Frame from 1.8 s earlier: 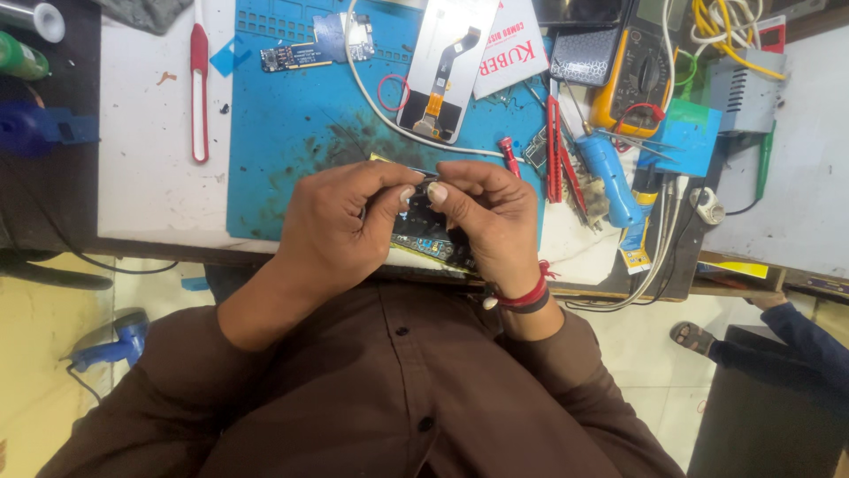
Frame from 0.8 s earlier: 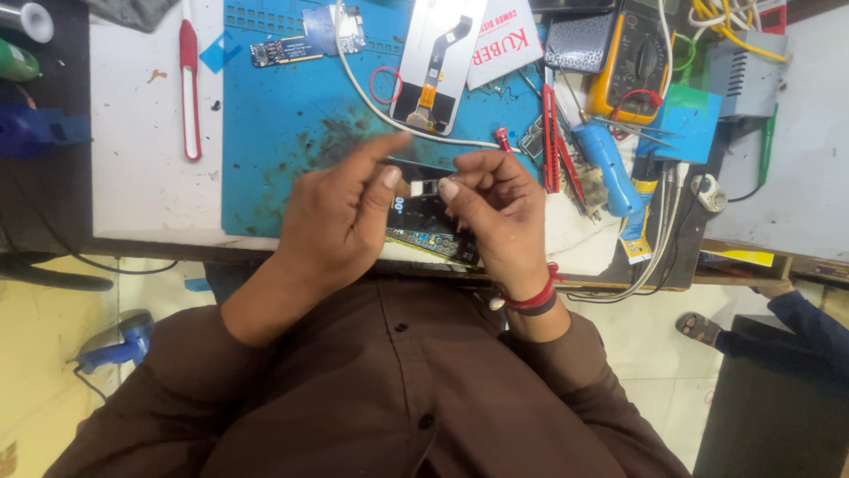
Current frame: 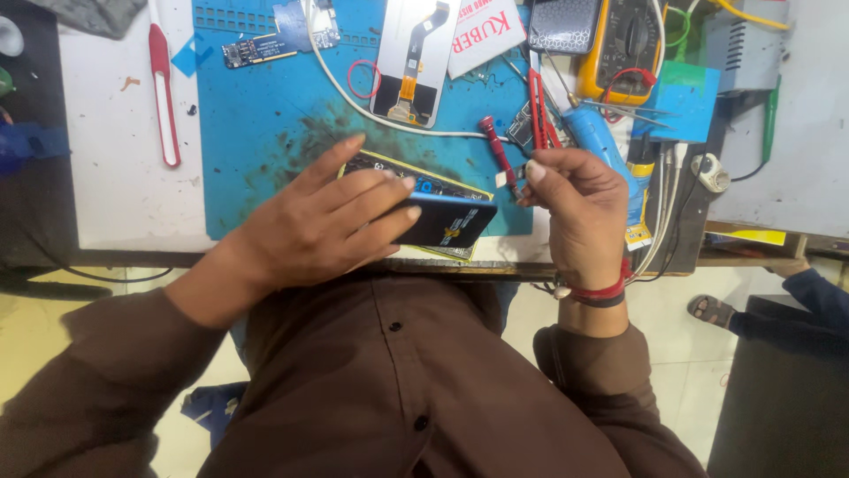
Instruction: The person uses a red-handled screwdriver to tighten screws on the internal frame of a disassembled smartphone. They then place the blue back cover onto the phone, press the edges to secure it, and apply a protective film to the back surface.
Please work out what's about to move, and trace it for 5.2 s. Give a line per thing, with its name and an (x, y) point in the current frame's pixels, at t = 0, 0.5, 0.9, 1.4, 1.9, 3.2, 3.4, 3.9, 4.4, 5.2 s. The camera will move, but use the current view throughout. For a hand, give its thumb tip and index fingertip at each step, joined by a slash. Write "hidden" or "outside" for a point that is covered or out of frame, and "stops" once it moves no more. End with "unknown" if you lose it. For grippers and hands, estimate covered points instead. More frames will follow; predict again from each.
smartphone display panel: (424, 219) (413, 245) (415, 251) (409, 246) (407, 228) (415, 194) (420, 195) (421, 196) (420, 198) (413, 196)
smartphone body frame: (427, 203) (413, 228) (417, 233) (410, 222) (409, 204) (417, 203) (423, 204) hidden hidden hidden
flat black box with yellow edges: (415, 194) (415, 194) (415, 194) (415, 194) (415, 194) (408, 197) (396, 184) stops
small flex part with white tab: (508, 178) (482, 205) (475, 212) hidden hidden hidden hidden hidden hidden hidden
left hand: (395, 241)/(409, 211) (385, 266)/(356, 255) (389, 277)/(359, 260) (387, 277)/(358, 255) (388, 257)/(354, 231) (414, 237)/(403, 167) (417, 235)/(407, 165) (428, 241)/(416, 142) (432, 248)/(434, 151) (429, 249)/(426, 140)
right hand: (535, 173)/(536, 158) (499, 205)/(495, 192) (490, 219)/(484, 208) (477, 226)/(468, 216) (455, 246)/(447, 206) (486, 202)/(501, 181) (488, 204)/(505, 187) (512, 201)/(518, 191) (512, 198)/(526, 164) (498, 201)/(511, 173)

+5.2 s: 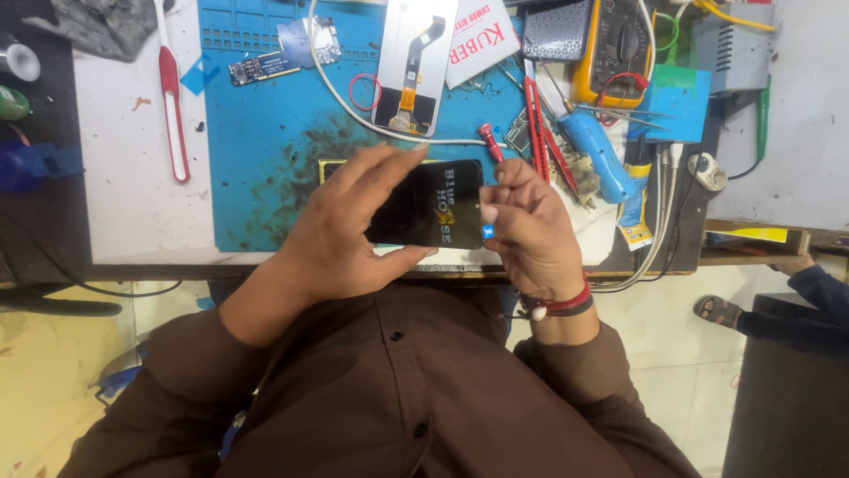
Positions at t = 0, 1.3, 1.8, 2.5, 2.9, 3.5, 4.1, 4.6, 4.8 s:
smartphone display panel: (409, 203) (258, 197) stops
yellow and blue glue tube: (635, 202) (635, 202) (635, 202) (641, 194) (455, 226) (397, 219) (471, 178) (366, 175) (361, 175)
black glue cap: hidden hidden hidden (629, 152) (425, 183) (375, 189) hidden hidden hidden
left hand: (426, 255)/(420, 148) (194, 209)/(188, 167) (188, 208)/(154, 175) (296, 240)/(290, 227) (420, 209)/(420, 156) (351, 206)/(380, 173) (343, 225)/(357, 207) (400, 257)/(377, 255) (399, 256)/(377, 256)
right hand: (493, 206)/(506, 178) (410, 219)/(423, 161) (615, 176)/(627, 159) (645, 201)/(666, 198) (476, 233)/(458, 203) (429, 234)/(405, 217) (471, 194)/(482, 162) (382, 188)/(386, 158) (377, 188)/(381, 158)

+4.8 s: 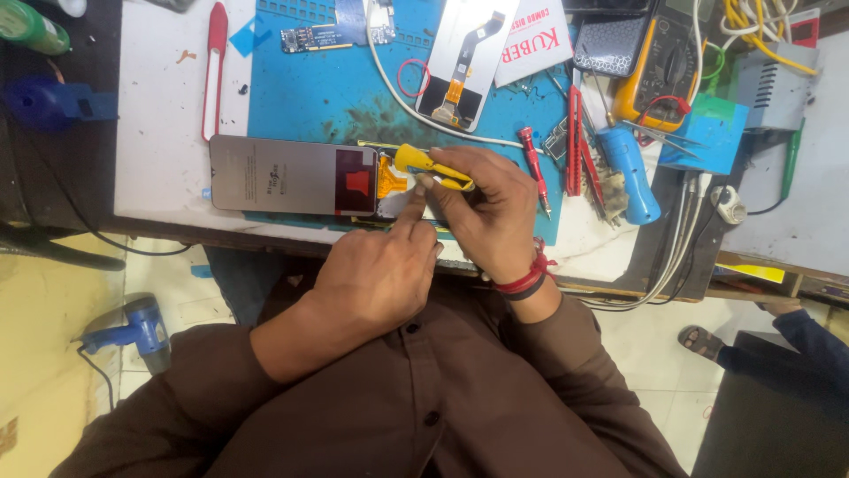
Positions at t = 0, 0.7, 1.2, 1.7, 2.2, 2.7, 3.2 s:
yellow and blue glue tube: (430, 167) (435, 177) (488, 181) (542, 186) (564, 200) (543, 202) (558, 250)
right hand: (424, 178)/(435, 148) (445, 193)/(442, 164) (485, 189)/(495, 170) (529, 188)/(547, 176) (546, 200)/(565, 191) (529, 205)/(545, 194) (539, 251)/(555, 241)

